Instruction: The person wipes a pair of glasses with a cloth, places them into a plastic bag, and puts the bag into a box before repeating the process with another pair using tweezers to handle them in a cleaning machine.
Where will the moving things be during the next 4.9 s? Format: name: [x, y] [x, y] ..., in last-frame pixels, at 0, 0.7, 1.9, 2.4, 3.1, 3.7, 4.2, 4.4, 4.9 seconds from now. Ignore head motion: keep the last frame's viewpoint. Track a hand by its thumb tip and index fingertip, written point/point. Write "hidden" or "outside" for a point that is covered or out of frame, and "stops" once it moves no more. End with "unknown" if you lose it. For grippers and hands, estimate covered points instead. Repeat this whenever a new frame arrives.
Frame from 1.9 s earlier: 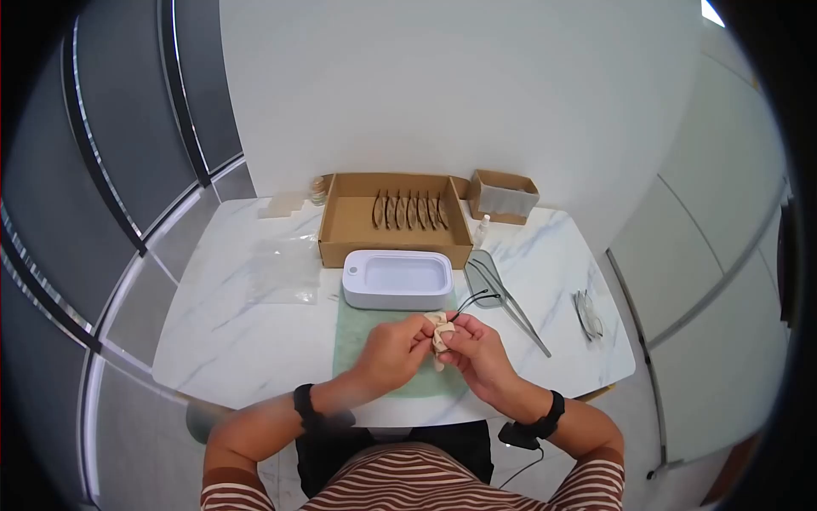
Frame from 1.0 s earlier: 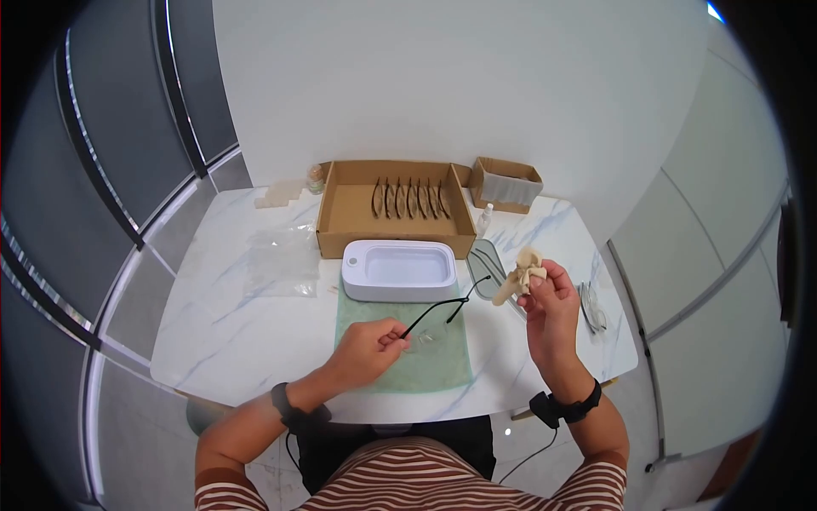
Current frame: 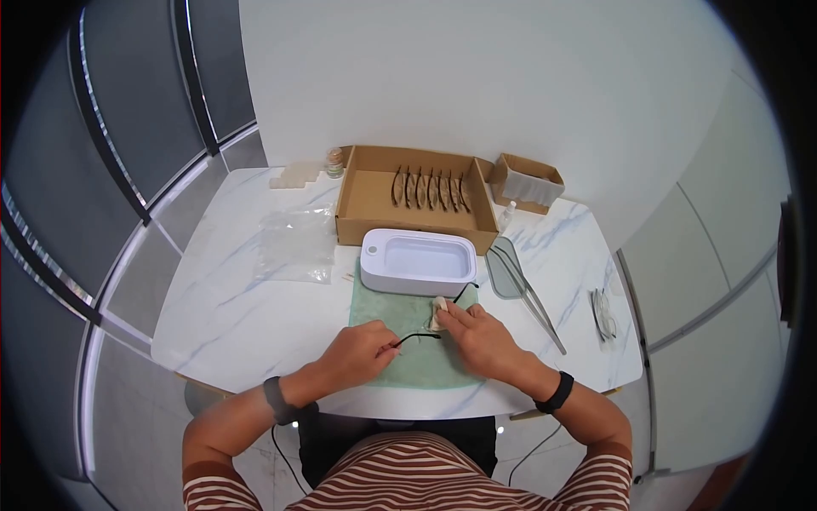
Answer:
black-armed glasses: [423, 330] [425, 330] [427, 332] [417, 325] [425, 330] [401, 333] [408, 319] [412, 321] [413, 327]
beige wiping cloth: [440, 313] [441, 313] [409, 336] [466, 345] [457, 342] [464, 332] [470, 322] [469, 294] [419, 300]
left hand: [394, 351]/[393, 348] [395, 353]/[394, 348] [396, 347]/[399, 340] [387, 327]/[391, 318] [396, 334]/[395, 327] [387, 318]/[391, 313] [400, 321]/[396, 325] [412, 323]/[416, 332] [420, 323]/[424, 334]
right hand: [462, 343]/[442, 315] [463, 335]/[445, 313] [415, 362]/[403, 357] [479, 351]/[470, 344] [466, 350]/[457, 312] [445, 354]/[423, 322] [480, 333]/[483, 311] [484, 308]/[486, 284] [438, 316]/[424, 297]

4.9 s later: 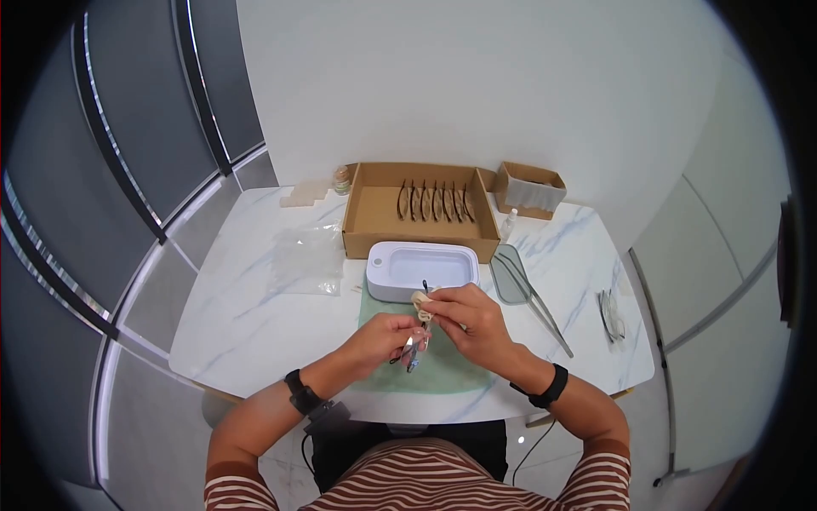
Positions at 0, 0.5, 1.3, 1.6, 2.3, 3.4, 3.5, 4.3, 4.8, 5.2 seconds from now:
black-armed glasses: [416, 333] [410, 310] [417, 331] [413, 310] [390, 294] [387, 197] [386, 198] [390, 203] [389, 203] [391, 197]
beige wiping cloth: [423, 308] [408, 343] [418, 321] [407, 342] [424, 350] [430, 347] stops
left hand: [422, 329]/[427, 339] [410, 314]/[415, 316] [418, 329]/[426, 335] [410, 316]/[415, 323] [389, 291]/[401, 298] [376, 199]/[374, 202] [379, 202]/[378, 206] [385, 203]/[385, 207] [382, 205]/[379, 203] [397, 161]/[399, 167]
right hand: [438, 321]/[423, 303] [420, 371]/[397, 366] [433, 338]/[415, 326] [427, 368]/[406, 365] [441, 359]/[423, 357] [419, 210]/[410, 212] [416, 209]/[407, 213] [418, 233]/[409, 236] [417, 235]/[409, 238] [451, 183]/[448, 185]

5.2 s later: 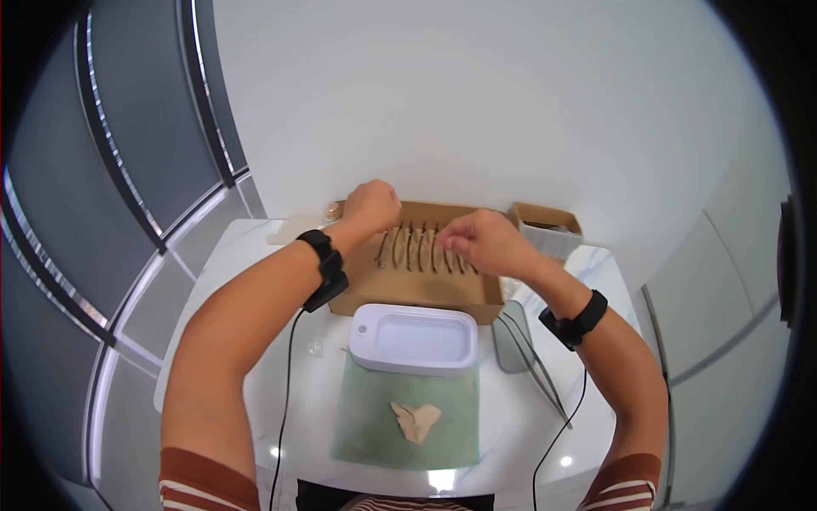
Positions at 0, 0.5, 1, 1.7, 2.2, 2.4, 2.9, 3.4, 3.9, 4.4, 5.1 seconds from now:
black-armed glasses: [617, 380] [617, 380] [618, 379] [581, 367] [376, 304] [366, 285] [373, 283] [382, 284] [398, 278] [402, 280] [411, 284]
clear plastic bag: [621, 380] [621, 380] [622, 378] [585, 367] [393, 303] [381, 283] [389, 283] [391, 282] [404, 275] [407, 277] [394, 275]
left hand: [389, 204]/[391, 211] [578, 284]/[577, 288] [612, 378]/[614, 375] [564, 340]/[555, 338] [324, 280]/[336, 285] [313, 257]/[324, 264] [330, 251]/[339, 256] [343, 256]/[353, 258] [353, 258]/[365, 252] [358, 260]/[366, 265] [321, 249]/[331, 256]
right hand: [449, 242]/[445, 243] [654, 324]/[647, 325] [621, 409]/[628, 410] [614, 399]/[611, 396] [477, 335]/[478, 323] [467, 323]/[467, 313] [453, 320]/[449, 309] [443, 315]/[431, 306] [461, 303]/[452, 291] [453, 308]/[449, 293] [461, 303]/[461, 292]

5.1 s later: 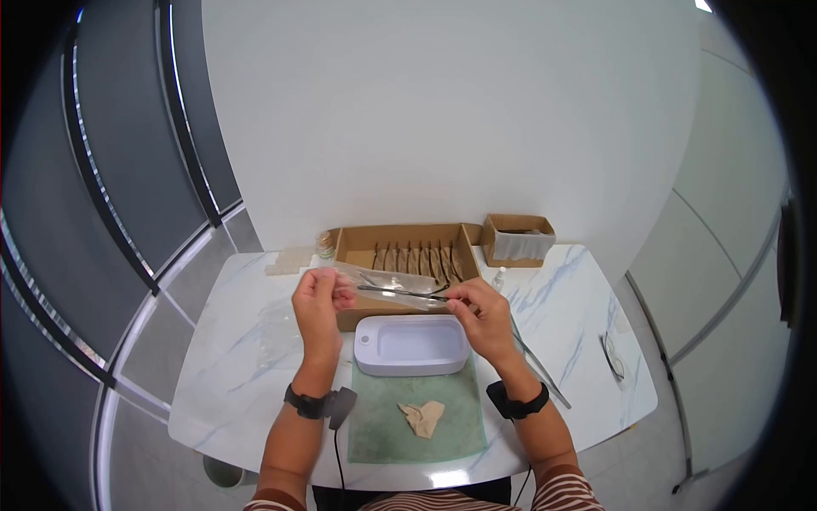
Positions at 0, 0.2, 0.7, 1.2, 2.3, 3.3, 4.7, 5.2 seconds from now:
black-armed glasses: [406, 293] [418, 300] [416, 329] [416, 347] stops
clear plastic bag: [391, 287] [320, 269] [328, 266] [346, 272] [296, 325] stops
long metal tweezers: [537, 365] [537, 365] [537, 365] [537, 365] [537, 365] [537, 365] [476, 331] [483, 333]
left hand: [327, 269]/[336, 275] [267, 264]/[274, 266] [264, 262]/[272, 264] [281, 264]/[290, 268] [249, 365]/[244, 365] [298, 264]/[287, 296] unknown
right hand: [450, 303]/[449, 293] [458, 303]/[458, 297] [449, 323]/[449, 317] [462, 305]/[464, 302] [460, 315]/[458, 310] [529, 374]/[543, 351] [495, 342]/[489, 324] [490, 345]/[481, 329]

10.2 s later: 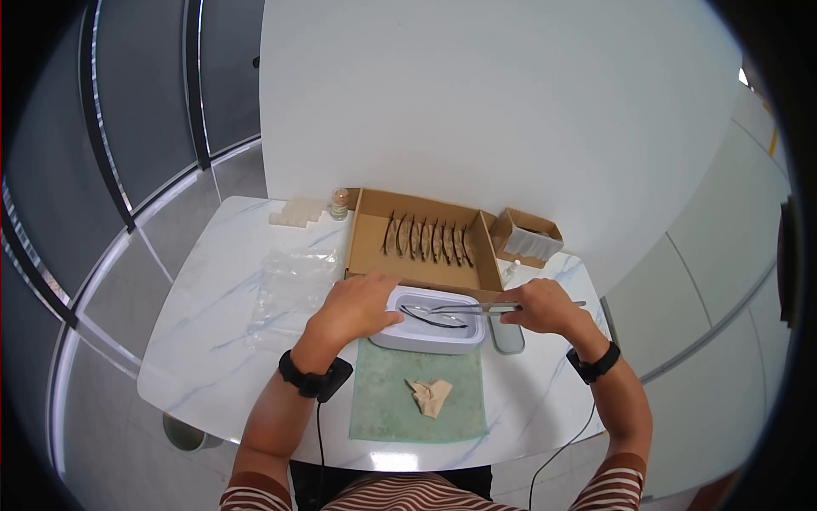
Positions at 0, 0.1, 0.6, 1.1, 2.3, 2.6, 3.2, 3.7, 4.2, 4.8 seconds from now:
long metal tweezers: [507, 307] [509, 308] [517, 330] [516, 324] [512, 327] [508, 325] [508, 319] [517, 316] [514, 312] [509, 322]
right hand: [506, 322]/[501, 305] [508, 321]/[502, 305] [519, 341]/[512, 324] [519, 339]/[513, 319] [510, 340]/[507, 322] [507, 337]/[500, 320] [512, 331]/[505, 316] [522, 332]/[517, 313] [513, 327]/[511, 309] [509, 336]/[505, 316]

